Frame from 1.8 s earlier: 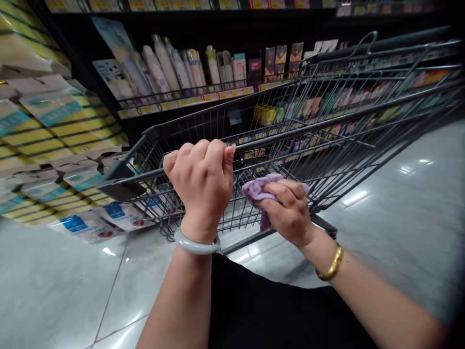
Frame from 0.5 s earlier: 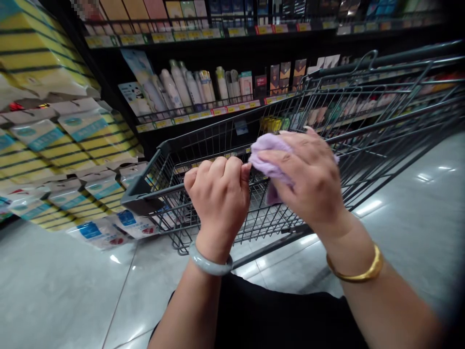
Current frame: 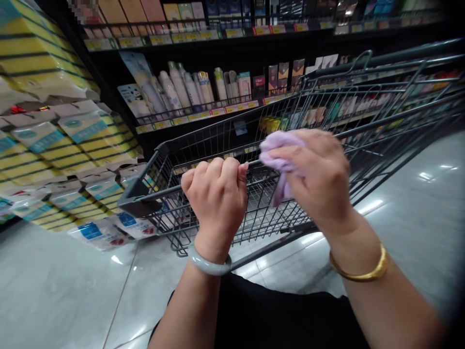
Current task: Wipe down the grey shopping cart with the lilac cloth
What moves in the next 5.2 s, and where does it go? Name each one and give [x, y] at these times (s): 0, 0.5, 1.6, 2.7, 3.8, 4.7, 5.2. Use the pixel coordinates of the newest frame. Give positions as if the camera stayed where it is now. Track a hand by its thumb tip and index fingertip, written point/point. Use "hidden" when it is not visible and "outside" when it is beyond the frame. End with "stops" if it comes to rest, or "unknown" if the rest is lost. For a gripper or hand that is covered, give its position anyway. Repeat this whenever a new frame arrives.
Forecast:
grey wire shopping cart: [289, 155] [292, 155] [291, 153] [257, 162] [253, 169] [260, 170] [260, 169]
lilac cloth: [280, 158] [289, 155] [285, 150] [237, 164] [223, 188] [239, 203] [234, 188]
left hand: [244, 166]/[237, 177] [245, 167]/[237, 177] [220, 172]/[223, 175] [189, 183]/[197, 175] [190, 186]/[198, 176] [194, 185]/[199, 174] [196, 183]/[198, 174]
right hand: [282, 160]/[268, 152] [291, 158]/[277, 146] [282, 151]/[270, 140] [235, 166]/[224, 160] [215, 203]/[207, 205] [212, 219]/[208, 222] [225, 199]/[219, 196]

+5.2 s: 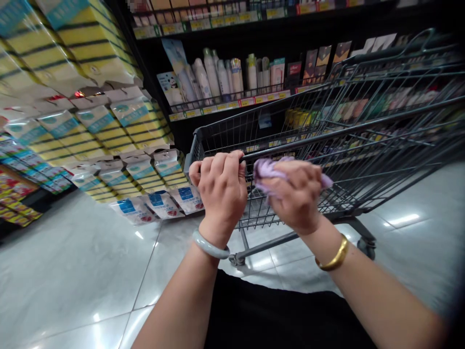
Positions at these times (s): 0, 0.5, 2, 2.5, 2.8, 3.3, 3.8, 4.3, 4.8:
lilac cloth: [280, 173] [279, 171] [273, 210] [273, 207] [260, 224] [259, 222] [262, 216] [266, 209] [266, 217]
right hand: [268, 183]/[264, 179] [268, 182]/[266, 180] [238, 225]/[234, 227] [240, 225]/[236, 225] [239, 242]/[236, 242] [242, 239]/[238, 241] [247, 229]/[243, 233] [248, 223]/[243, 225] [251, 229]/[248, 232]

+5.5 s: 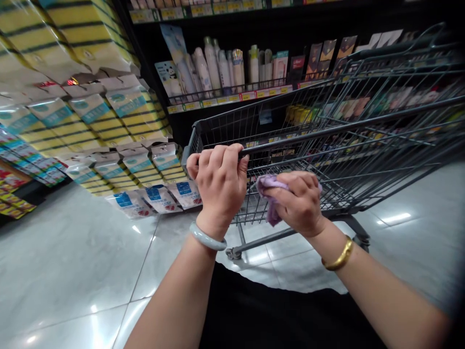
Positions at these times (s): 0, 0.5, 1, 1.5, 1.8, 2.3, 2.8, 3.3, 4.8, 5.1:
grey wire shopping cart: [314, 148] [318, 148] [317, 149] [319, 147] [316, 147] [314, 145] [316, 141] [328, 141] [331, 141] [333, 137]
lilac cloth: [275, 192] [279, 188] [293, 176] [310, 145] [280, 153] [279, 151] [275, 173] [310, 173] [354, 146] [299, 170]
left hand: [246, 159]/[241, 150] [246, 159]/[242, 150] [246, 158]/[241, 149] [247, 159]/[243, 153] [247, 167]/[247, 154] [225, 159]/[219, 183] [249, 183]/[262, 187] [262, 179]/[264, 198] [258, 177]/[259, 196] [256, 177]/[258, 197]
right hand: [267, 194]/[263, 194] [273, 191]/[269, 191] [285, 178]/[282, 179] [309, 154]/[300, 147] [276, 164]/[266, 158] [279, 162]/[265, 151] [276, 173]/[263, 160] [311, 160]/[290, 156] [361, 133]/[336, 129] [284, 185]/[270, 170]

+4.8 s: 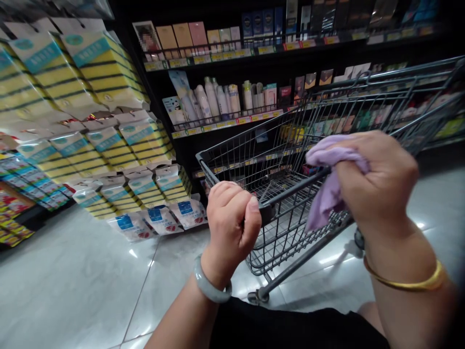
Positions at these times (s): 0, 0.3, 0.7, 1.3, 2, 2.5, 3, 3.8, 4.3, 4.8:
grey wire shopping cart: [309, 170] [310, 167] [302, 171] [295, 173] [291, 173] [284, 185] [291, 186] [292, 181] [293, 184] [291, 185]
lilac cloth: [331, 172] [285, 195] [266, 209] [250, 223] [262, 229] [267, 231] [265, 233] [262, 225] [263, 230] [256, 224]
left hand: [252, 201]/[254, 218] [250, 201]/[254, 219] [222, 187]/[239, 191] [223, 189]/[238, 192] [234, 194]/[249, 196] [226, 190]/[240, 194] [225, 192]/[240, 194] [226, 189]/[242, 184] [229, 189]/[235, 184] [230, 191]/[227, 188]
right hand: [336, 161]/[314, 159] [274, 208]/[261, 196] [267, 211]/[254, 199] [252, 229]/[235, 223] unknown

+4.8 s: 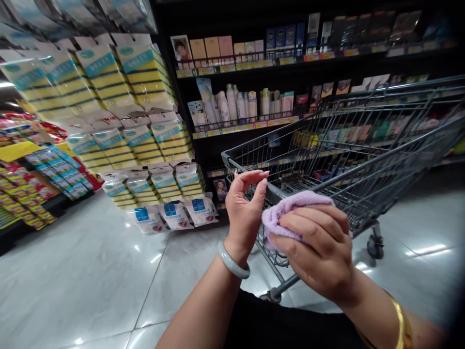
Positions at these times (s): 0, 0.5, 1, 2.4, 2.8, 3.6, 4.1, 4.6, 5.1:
lilac cloth: [292, 210] [296, 212] [298, 209] [301, 199] [305, 199] [299, 212] [304, 214] [296, 219] [295, 225]
left hand: [267, 182]/[263, 179] [271, 186]/[266, 190] [270, 190]/[265, 194] [270, 183]/[267, 182] [271, 183]/[268, 186] [270, 184]/[268, 189] [269, 184]/[267, 190] [271, 182]/[268, 187] [252, 177]/[254, 182]
right hand: [277, 240]/[269, 239] [300, 219]/[284, 209] [301, 213]/[286, 207] [287, 219]/[280, 217] [289, 216]/[282, 214] [289, 230]/[282, 230] [288, 235]/[281, 236] [275, 239]/[269, 240] [268, 242]/[263, 245]

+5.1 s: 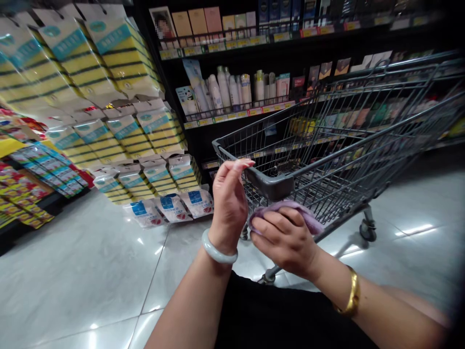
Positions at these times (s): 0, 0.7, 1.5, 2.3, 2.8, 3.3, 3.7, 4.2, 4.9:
lilac cloth: [287, 211] [287, 207] [303, 196] [307, 186] [318, 181] [315, 172] [321, 173] [308, 174] [305, 175]
left hand: [241, 163]/[243, 169] [235, 163]/[235, 176] [239, 166]/[244, 178] [258, 174]/[266, 173] [264, 169]/[271, 183] stops
right hand: [260, 229]/[254, 233] [266, 226]/[261, 228] [301, 197]/[292, 201] [299, 192]/[292, 194] [310, 182]/[302, 183] [314, 175]/[304, 174] [317, 173]/[308, 171] [306, 181]/[299, 181] [296, 189]/[291, 191]

